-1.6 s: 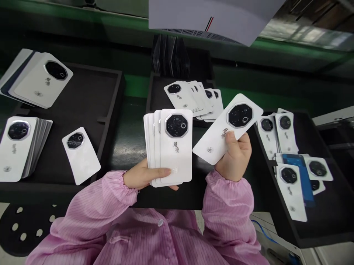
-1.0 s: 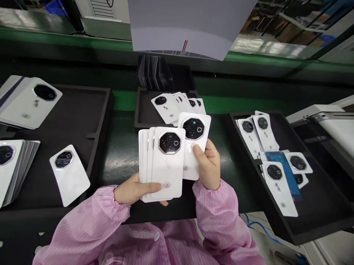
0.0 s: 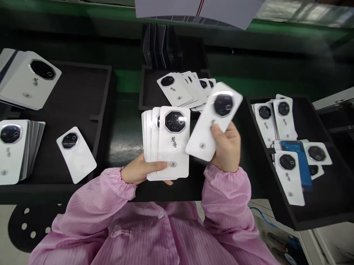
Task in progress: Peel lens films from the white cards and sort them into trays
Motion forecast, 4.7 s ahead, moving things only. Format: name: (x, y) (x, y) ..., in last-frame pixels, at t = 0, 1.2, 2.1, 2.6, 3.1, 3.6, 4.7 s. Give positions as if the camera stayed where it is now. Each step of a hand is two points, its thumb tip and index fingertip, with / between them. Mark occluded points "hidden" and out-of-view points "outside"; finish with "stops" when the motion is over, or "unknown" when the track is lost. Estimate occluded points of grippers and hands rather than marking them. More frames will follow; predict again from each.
stack of white phone-back cards: (168, 144) (159, 141) (172, 152) (164, 142) (161, 141) (162, 148) (163, 157)
small bunch of white phone-back cards: (215, 122) (194, 127) (226, 116) (208, 123) (200, 125) (223, 138) (197, 144)
thin pile of white phone-back cards: hidden hidden hidden hidden hidden (196, 151) (195, 185)
left hand: (170, 165)/(176, 154) (166, 154)/(177, 149) (173, 168)/(182, 163) (168, 154)/(173, 147) (166, 152)/(172, 143) (168, 157)/(180, 157) (168, 175)/(179, 167)
right hand: (213, 124)/(214, 118) (198, 129)/(198, 124) (223, 122)/(226, 114) (209, 126)/(210, 120) (197, 130)/(203, 125) (208, 146)/(218, 137) (189, 151)/(201, 136)

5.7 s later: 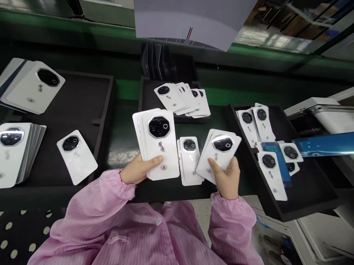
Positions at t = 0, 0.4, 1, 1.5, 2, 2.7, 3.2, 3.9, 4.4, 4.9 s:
stack of white phone-back cards: (158, 144) (161, 150) (165, 151) (164, 152) (162, 149) (159, 152) (158, 152) (158, 153) (162, 149) (165, 153)
small bunch of white phone-back cards: (218, 156) (194, 149) (205, 148) (206, 145) (208, 142) (200, 144) (200, 144) (186, 143) (220, 140) (200, 149)
left hand: (165, 157)/(172, 148) (169, 166)/(174, 153) (169, 161)/(175, 153) (168, 178)/(174, 156) (167, 178)/(174, 162) (168, 179)/(176, 159) (167, 181)/(177, 159) (163, 163)/(174, 152) (165, 165)/(174, 152) (167, 167)/(179, 166)
right hand: (210, 159)/(220, 153) (190, 156)/(197, 145) (199, 153)/(207, 142) (199, 150)/(208, 140) (200, 148)/(211, 137) (198, 146)/(202, 137) (197, 146)/(202, 138) (184, 148)/(191, 134) (219, 147)/(216, 140) (195, 157)/(201, 144)

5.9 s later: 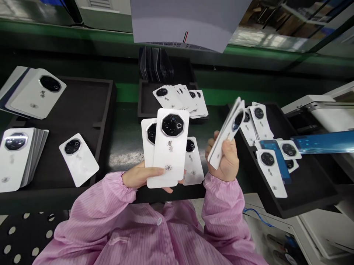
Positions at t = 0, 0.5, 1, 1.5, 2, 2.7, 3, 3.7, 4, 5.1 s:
stack of white phone-back cards: (167, 148) (167, 155) (159, 153) (161, 152) (159, 158) (167, 155) (166, 156) (182, 139) (181, 138) (180, 144)
small bunch of white phone-back cards: (227, 133) (205, 148) (206, 155) (206, 145) (186, 143) (189, 135) (183, 136) (209, 119) (209, 118) (201, 126)
left hand: (167, 171)/(181, 162) (170, 176)/(182, 174) (142, 144)/(178, 155) (145, 145)/(178, 156) (142, 150)/(183, 172) (155, 149)/(184, 158) (157, 153)/(183, 155) (169, 174)/(174, 144) (170, 170)/(173, 143) (168, 173)/(168, 141)
right hand: (223, 139)/(223, 134) (198, 155)/(205, 142) (204, 158)/(209, 151) (203, 151)/(206, 142) (183, 150)/(189, 136) (186, 142)/(191, 132) (182, 139)/(184, 131) (205, 127)/(212, 117) (204, 126)/(211, 116) (198, 129)/(202, 120)

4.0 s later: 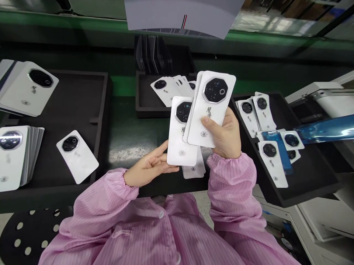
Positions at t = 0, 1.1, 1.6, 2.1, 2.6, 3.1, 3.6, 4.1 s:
stack of white phone-back cards: (181, 132) (180, 138) (175, 124) hidden hidden hidden hidden hidden
small bunch of white phone-back cards: (210, 110) (202, 118) (219, 128) (240, 93) (281, 113) (306, 122) (210, 134) (204, 143)
left hand: (170, 165)/(173, 138) (168, 168)/(167, 135) (168, 143)/(163, 121) (205, 135)/(194, 101) (231, 236)/(237, 135) (215, 234)/(235, 159) (202, 159)/(194, 163) (201, 161)/(190, 129)
right hand: (205, 118)/(212, 107) (199, 121)/(203, 113) (216, 130)/(219, 125) (248, 102)/(245, 85) (294, 122)/(285, 95) (309, 142)/(312, 101) (224, 144)/(214, 136) (216, 150)/(207, 138)

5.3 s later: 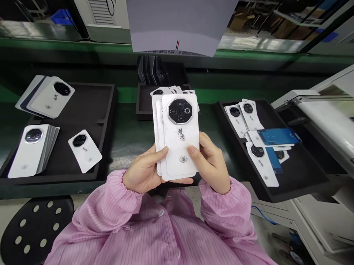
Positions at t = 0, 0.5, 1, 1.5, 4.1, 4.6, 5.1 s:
small bunch of white phone-back cards: (179, 137) (178, 138) (178, 136) (178, 136) (160, 92) (161, 92) (163, 82)
thick pile of white cards with blue backs: (174, 93) (174, 93) (174, 93) (174, 93) (168, 102) (170, 102) (169, 97)
right hand: (189, 148)/(184, 135) (188, 149)/(183, 138) (186, 151)/(182, 139) (186, 151)/(182, 139) (165, 89)/(172, 89) (169, 88)/(169, 92) (170, 86)/(174, 82)

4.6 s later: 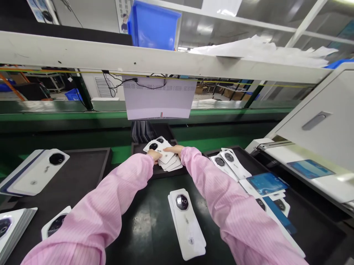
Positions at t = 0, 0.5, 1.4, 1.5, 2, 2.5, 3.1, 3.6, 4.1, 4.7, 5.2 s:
small bunch of white phone-back cards: (158, 151) (159, 145) (161, 146) (161, 146) (166, 149) (162, 146) (163, 148) (162, 147) (170, 137) (162, 130) (155, 125)
thick pile of white cards with blue backs: (167, 158) (165, 156) (161, 147) (160, 147) (160, 151) (155, 147) (152, 146) (146, 150) (142, 152) stops
left hand: (158, 145)/(157, 145) (160, 142)/(157, 140) (168, 159)/(151, 134) (166, 157)/(152, 135) (159, 148)/(153, 137) (167, 154)/(143, 136) (161, 152)/(153, 138) (152, 147)/(146, 142) (140, 145)/(141, 143) (134, 144)/(141, 141) (136, 145)/(143, 141)
right hand: (164, 147)/(165, 150) (166, 148)/(168, 144) (158, 165)/(167, 143) (158, 164)/(167, 142) (165, 159)/(164, 140) (157, 165)/(158, 134) (157, 160)/(156, 137) (157, 155)/(157, 143) (168, 143)/(165, 137) (160, 127)/(160, 128) (152, 127)/(153, 127)

